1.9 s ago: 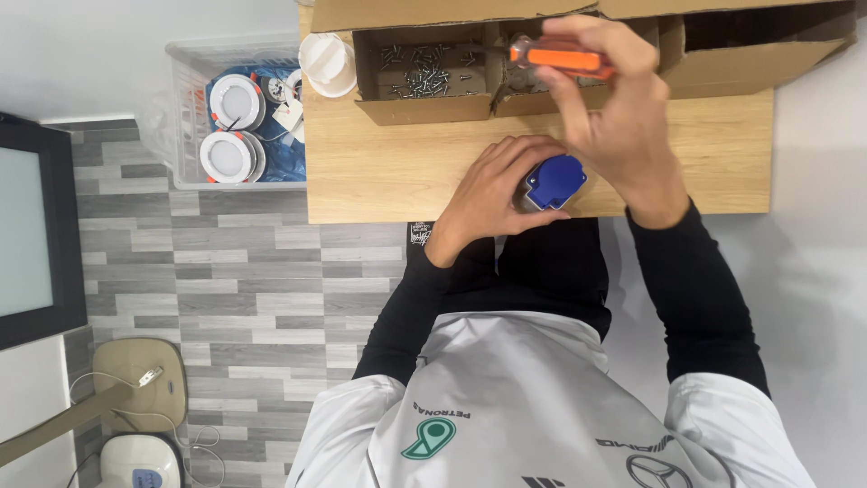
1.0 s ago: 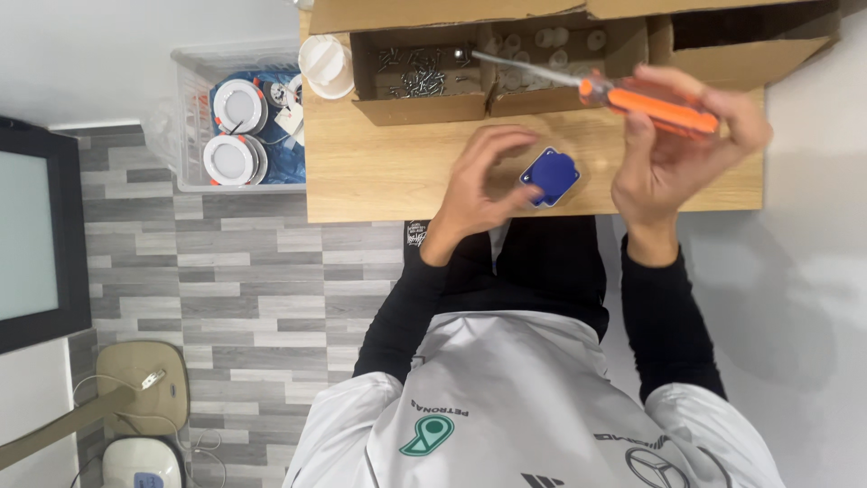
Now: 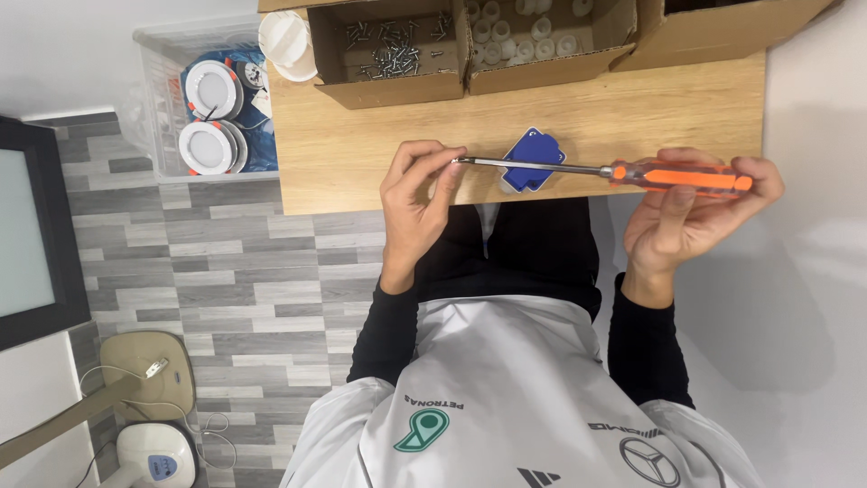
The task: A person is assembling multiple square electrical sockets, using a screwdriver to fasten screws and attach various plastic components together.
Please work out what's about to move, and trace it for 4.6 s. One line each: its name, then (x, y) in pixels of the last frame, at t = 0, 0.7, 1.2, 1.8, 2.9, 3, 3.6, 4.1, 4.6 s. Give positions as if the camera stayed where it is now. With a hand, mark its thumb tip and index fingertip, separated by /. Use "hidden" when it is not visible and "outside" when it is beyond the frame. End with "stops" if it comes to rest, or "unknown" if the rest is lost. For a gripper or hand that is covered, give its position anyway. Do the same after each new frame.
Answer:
orange-handled screwdriver: (612, 172) (616, 172) (615, 174) (618, 172) (721, 180) (718, 177) (670, 162) (632, 164) (637, 171)
small metal screw: (457, 160) (453, 170) (454, 169) (458, 175) (540, 203) (547, 197) (546, 188) stops
left hand: (457, 164)/(462, 150) (453, 176)/(454, 165) (452, 176)/(455, 164) (457, 179)/(462, 170) (514, 203)/(551, 160) (513, 207)/(554, 162) (530, 205)/(545, 156) (535, 209)/(548, 159) (536, 211)/(549, 159)
right hand: (687, 182)/(735, 167) (690, 173)/(732, 161) (689, 178)/(733, 165) (693, 172)/(733, 159) outside/(798, 147) (862, 178)/(797, 144) (740, 151)/(814, 110) (647, 176)/(736, 104) (575, 181)/(701, 102)

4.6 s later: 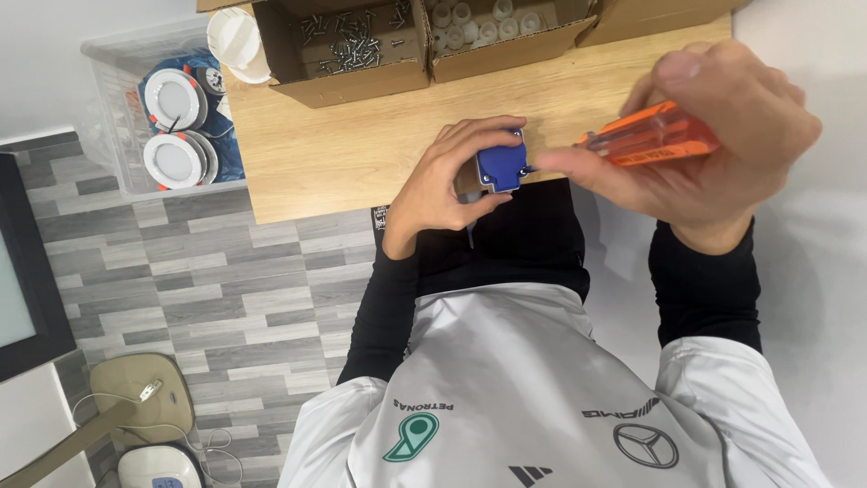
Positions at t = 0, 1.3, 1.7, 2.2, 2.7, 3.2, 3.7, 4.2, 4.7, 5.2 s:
orange-handled screwdriver: (607, 146) (600, 158) (599, 151) (600, 153) (600, 161) (598, 169) (605, 162) (596, 172) (599, 160) (592, 179)
right hand: (546, 163)/(666, 69) (629, 180)/(678, 99) (593, 173)/(662, 73) (532, 181)/(656, 119) (608, 182)/(612, 119) (544, 200)/(644, 124) (621, 186)/(665, 111) (562, 203)/(630, 128) (598, 181)/(641, 115) (592, 217)/(613, 163)

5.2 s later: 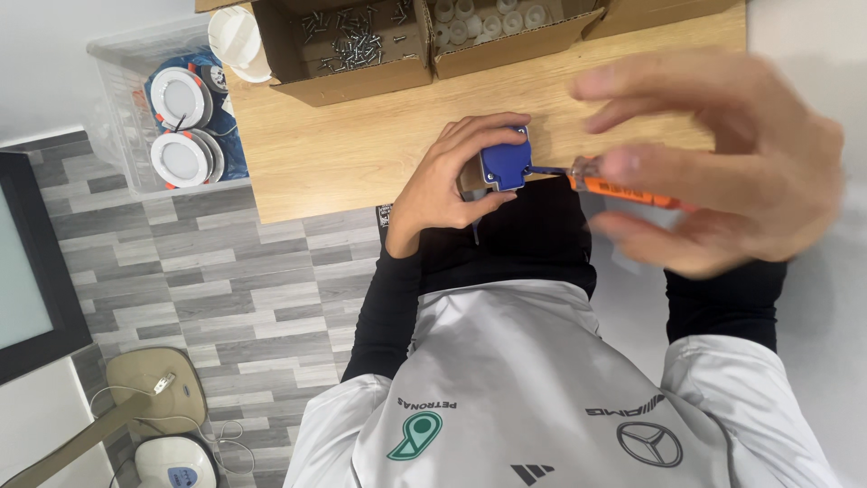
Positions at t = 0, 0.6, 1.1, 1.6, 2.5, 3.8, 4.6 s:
orange-handled screwdriver: (593, 178) (597, 161) (589, 179) (582, 166) (700, 125) (561, 105) (553, 111)
white socket box with blue lid: (505, 159) (504, 159) (505, 159) (505, 159) (503, 162) (507, 169) (509, 242)
left hand: (517, 195)/(524, 141) (517, 195)/(524, 141) (519, 194)/(525, 141) (518, 195)/(525, 142) (522, 201)/(519, 142) (537, 193)/(501, 137) (502, 277)/(494, 238)
right hand: (594, 217)/(614, 161) (557, 178)/(628, 127) (645, 188)/(611, 162) (554, 203)/(601, 127) (692, 116)/(765, 102) (608, 136)/(631, 99) (521, 248)/(528, 193)

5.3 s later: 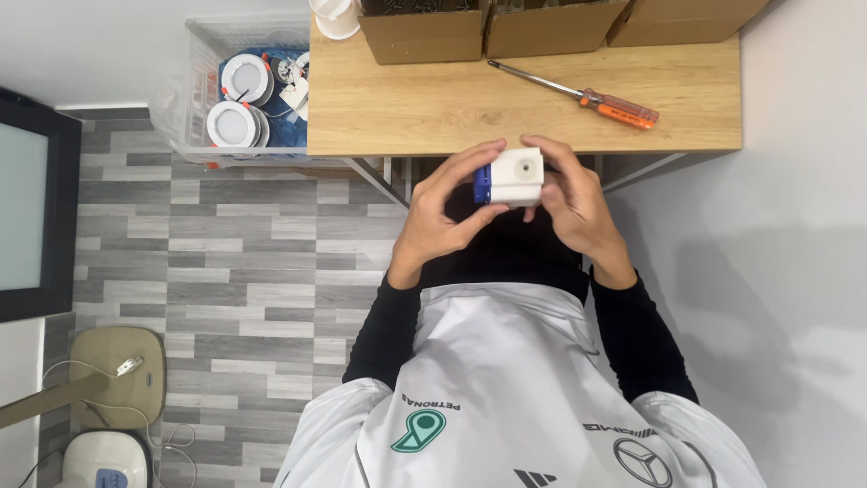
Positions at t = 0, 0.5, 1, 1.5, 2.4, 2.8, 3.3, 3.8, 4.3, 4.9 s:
white socket box with blue lid: (509, 178) (515, 165) (530, 154) (519, 151) (496, 151) (480, 159) (402, 208) (295, 141) hidden hidden
left hand: (510, 207)/(498, 149) (510, 193)/(499, 124) (529, 197)/(517, 115) (523, 184)/(513, 123) (506, 181)/(496, 127) (489, 198)/(471, 126) (415, 226)/(401, 183) (315, 142)/(282, 132) (339, 125)/(335, 120) (380, 221)/(363, 213)
right hand: (551, 190)/(531, 139) (534, 201)/(534, 147) (549, 175)/(561, 116) (552, 168)/(546, 109) (522, 164)/(522, 120) (493, 192)/(498, 133) (457, 217)/(440, 190) (498, 206)/(496, 189) (527, 184)/(531, 168) (583, 208)/(583, 204)

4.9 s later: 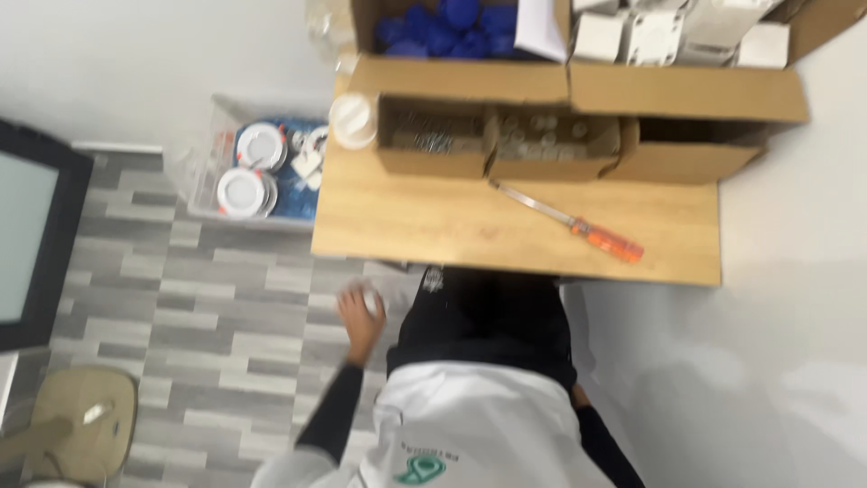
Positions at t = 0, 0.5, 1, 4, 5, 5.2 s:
left hand: (380, 294)/(364, 284) (413, 329)/(397, 319) (429, 283)/(422, 283) (470, 257)/(447, 229) (539, 210)/(539, 163) (538, 213)/(540, 171)
right hand: (578, 301)/(577, 294) (600, 297)/(597, 288) (570, 304)/(569, 294) outside (607, 177)/(608, 145) (672, 121)/(678, 114)

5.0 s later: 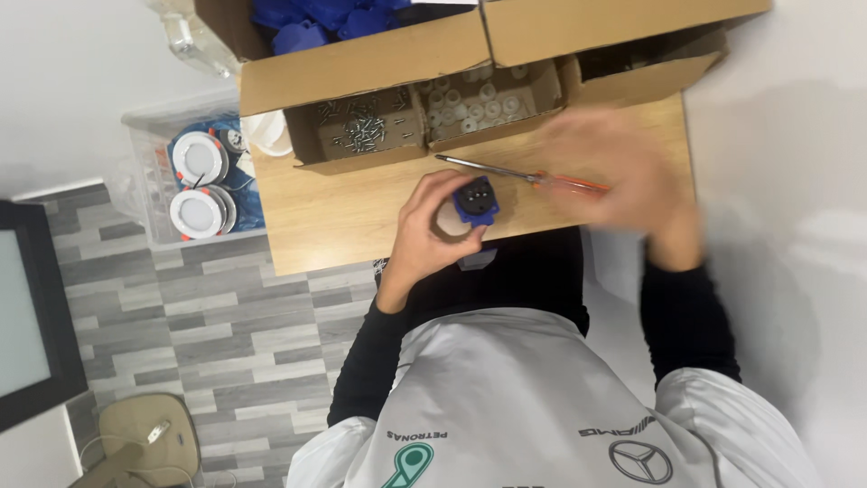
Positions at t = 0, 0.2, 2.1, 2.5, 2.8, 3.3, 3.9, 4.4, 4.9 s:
black rubber gasket: hidden hidden hidden (621, 124) (541, 193) (486, 221) (480, 204) stops
left hand: (486, 227)/(471, 178) (487, 228)/(475, 184) (488, 229)/(481, 189) (484, 232)/(477, 189) (479, 237)/(466, 190) (464, 228)/(471, 226) (467, 215)/(471, 210) stops
right hand: (548, 183)/(540, 147) (611, 93)/(618, 74) unknown

